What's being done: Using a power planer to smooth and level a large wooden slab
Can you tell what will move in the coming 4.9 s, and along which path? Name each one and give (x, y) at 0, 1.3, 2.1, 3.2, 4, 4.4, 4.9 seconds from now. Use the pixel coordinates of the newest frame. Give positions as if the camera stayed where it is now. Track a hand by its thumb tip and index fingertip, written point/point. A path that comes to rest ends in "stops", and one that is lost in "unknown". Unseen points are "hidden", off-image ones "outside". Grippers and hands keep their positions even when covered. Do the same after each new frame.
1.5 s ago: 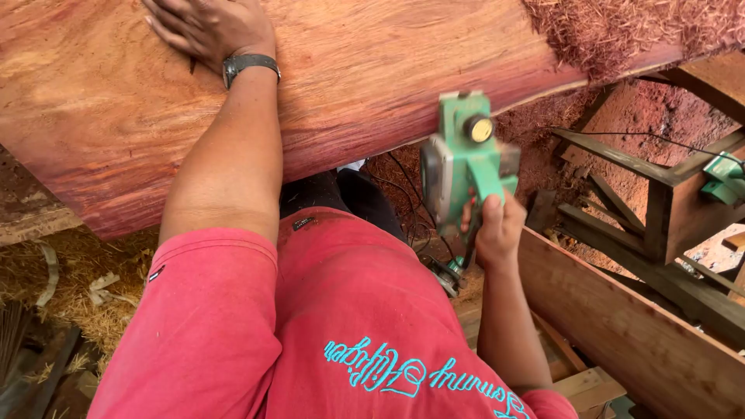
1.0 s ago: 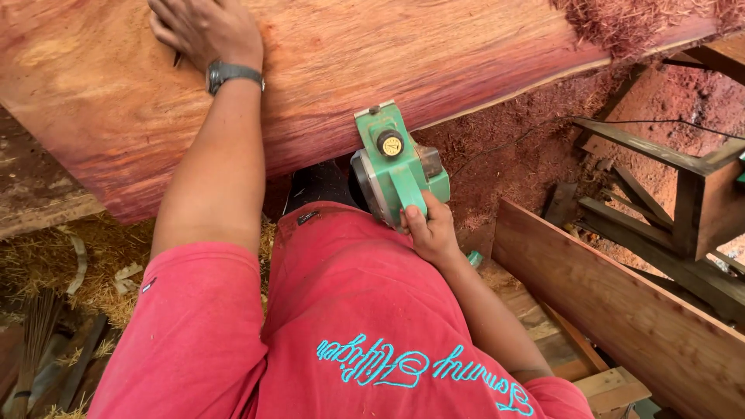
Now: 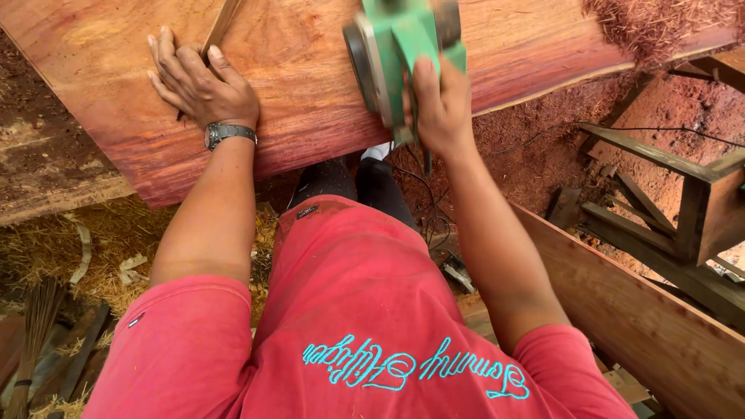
green electric hand planer: (404, 52) (410, 55) (455, 89) outside (503, 109) (501, 56) outside
flat wooden stick: (221, 23) (222, 11) outside outside outside outside outside
left hand: (208, 49)/(202, 47) (207, 43)/(201, 51) outside outside outside outside outside
right hand: (423, 61)/(411, 91) (414, 87)/(413, 108) (475, 119)/(457, 134) outside/(516, 14) (526, 139)/(502, 151) (525, 86)/(506, 112) outside

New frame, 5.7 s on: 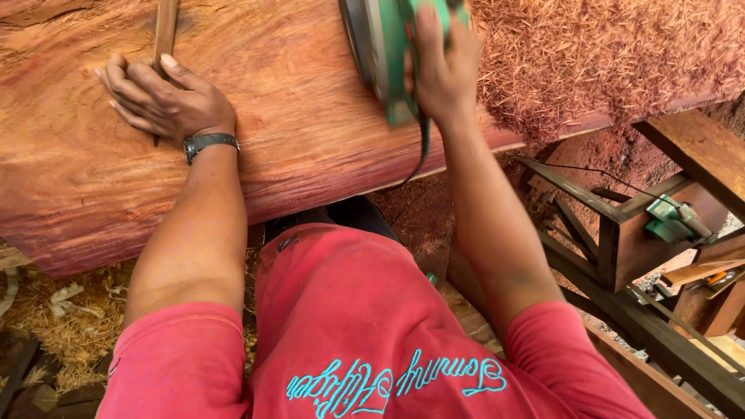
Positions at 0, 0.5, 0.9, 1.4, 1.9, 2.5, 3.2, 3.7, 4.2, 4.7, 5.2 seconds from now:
green electric hand planer: (393, 37) (437, 195) (434, 167) (430, 70) outside (441, 147) (428, 165) (416, 71) (403, 75) (411, 195) (401, 150)
flat wooden stick: (165, 33) (160, 17) (159, 9) (162, 8) (165, 15) (159, 14) (157, 25) (159, 25) (155, 45) stops
left hand: (159, 59)/(134, 56) (153, 53)/(139, 51) (154, 55)/(136, 50) (158, 51)/(146, 61) (161, 61)/(141, 62) (153, 55)/(118, 48) (151, 51)/(132, 46) (153, 56)/(132, 54) (151, 54)/(128, 48) (149, 47)/(134, 45) (150, 53)/(129, 50)
right hand: (428, 11)/(410, 55) (448, 227)/(438, 232) (445, 200)/(439, 213) (435, 95)/(424, 133) outside (453, 183)/(443, 196) (443, 198)/(431, 203) (436, 88)/(421, 116) (433, 55)/(413, 83) (425, 232)/(418, 239) (417, 185)/(406, 191)

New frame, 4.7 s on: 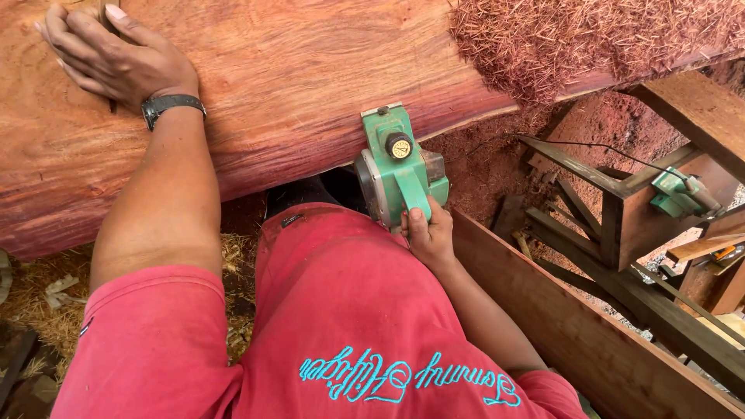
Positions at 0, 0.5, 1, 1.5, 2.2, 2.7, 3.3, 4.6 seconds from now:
green electric hand planer: (399, 170) (385, 119) (336, 31) (379, 181) (339, 93) (292, 48) (345, 176) (346, 1)
flat wooden stick: (107, 8) (110, 12) hidden hidden (117, 5) hidden hidden outside
left hand: (104, 9)/(88, 8) (104, 16)/(83, 14) (107, 16)/(74, 9) (110, 10)/(90, 10) (113, 18)/(84, 15) (117, 19)/(85, 12) (114, 9)/(89, 6) (109, 13)/(108, 22)
right hand: (414, 207)/(409, 216) (402, 155)/(392, 164) outside/(353, 43) (391, 219)/(390, 231) (353, 123)/(352, 143) (304, 25)/(310, 61) (356, 217)/(358, 226) (373, 8)/(361, 70)

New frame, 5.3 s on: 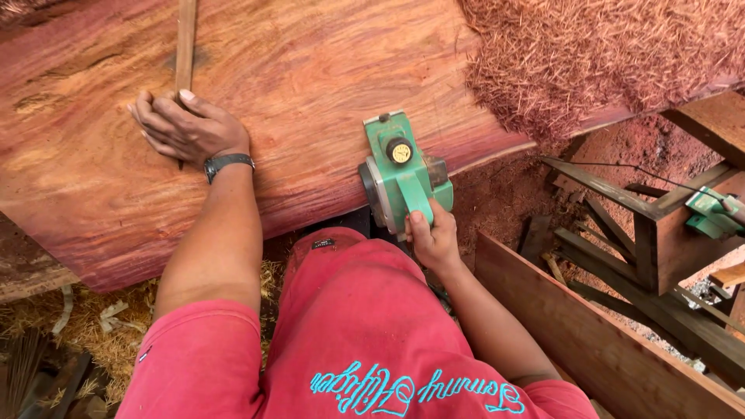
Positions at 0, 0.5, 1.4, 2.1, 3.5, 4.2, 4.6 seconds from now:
green electric hand planer: (403, 177) (354, 13) (547, 225) (549, 256) (462, 166) (445, 41) outside
flat wooden stick: (185, 52) (190, 54) (257, 28) hidden (297, 55) stops
left hand: (180, 88)/(166, 95) (183, 95)/(181, 103) (232, 79)/(236, 53) outside (292, 92)/(274, 96) (298, 91)/(290, 112) (296, 96)/(284, 106)
right hand: (415, 210)/(407, 220) (367, 21)/(363, 58) (569, 236)/(546, 249) (576, 268)/(553, 267) (468, 198)/(471, 211) (450, 50)/(448, 94) outside

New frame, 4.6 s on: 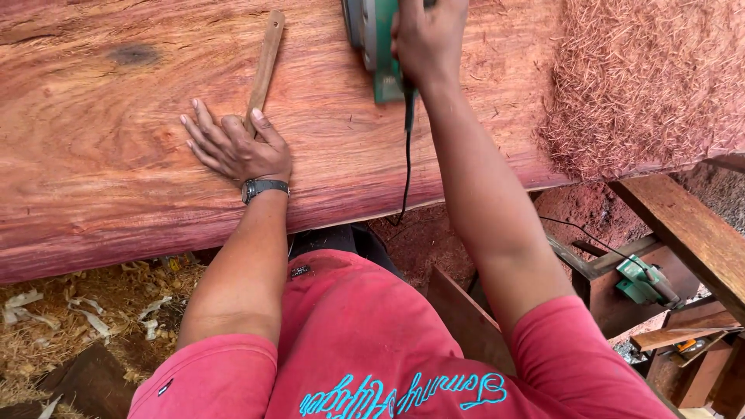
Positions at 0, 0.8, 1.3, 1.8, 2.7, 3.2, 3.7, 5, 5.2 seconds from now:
green electric hand planer: (382, 29) (407, 237) (400, 197) (384, 83) (435, 182) (433, 209) (432, 146) (435, 178) (433, 227)
flat wooden stick: (264, 72) (252, 96) (255, 91) (261, 67) stops
right hand: outside/(401, 34) (415, 274)/(411, 278) (411, 232)/(405, 239) (400, 94)/(390, 120) (451, 207)/(438, 220) (445, 242)/(434, 246) (444, 168)/(426, 192) (454, 201)/(433, 224) (443, 256)/(430, 264)

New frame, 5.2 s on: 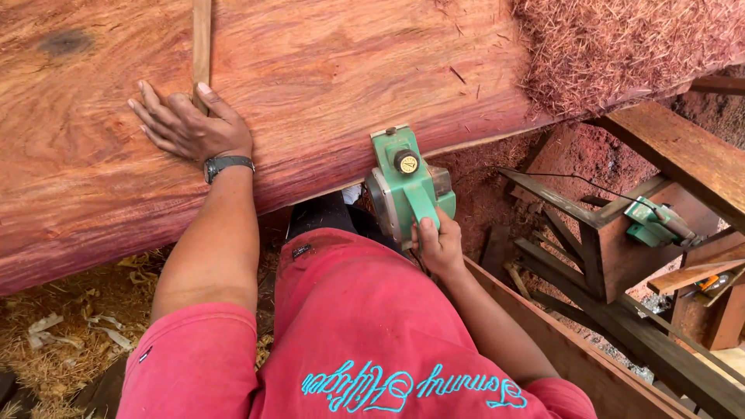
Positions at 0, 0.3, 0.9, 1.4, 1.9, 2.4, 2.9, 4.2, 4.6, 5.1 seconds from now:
green electric hand planer: (409, 189) (404, 171) (371, 65) outside (427, 160) (425, 157) (408, 74) (453, 170) (445, 151) (433, 68)
left hand: (200, 84)/(194, 102) (199, 84)/(193, 102) (199, 84)/(196, 106) (195, 90)/(182, 99) (195, 86)/(185, 97) (194, 84)/(149, 82) (197, 83)/(194, 104) (190, 82)/(142, 80) (189, 83)/(147, 80) (194, 82)/(184, 100)
right hand: (422, 216)/(412, 228) (419, 198)/(406, 209) (391, 69)/(380, 105) outside (446, 183)/(435, 200) (440, 184)/(428, 196) (427, 88)/(411, 118) (468, 194)/(457, 210) (459, 178)/(450, 194) (447, 83)/(431, 116)

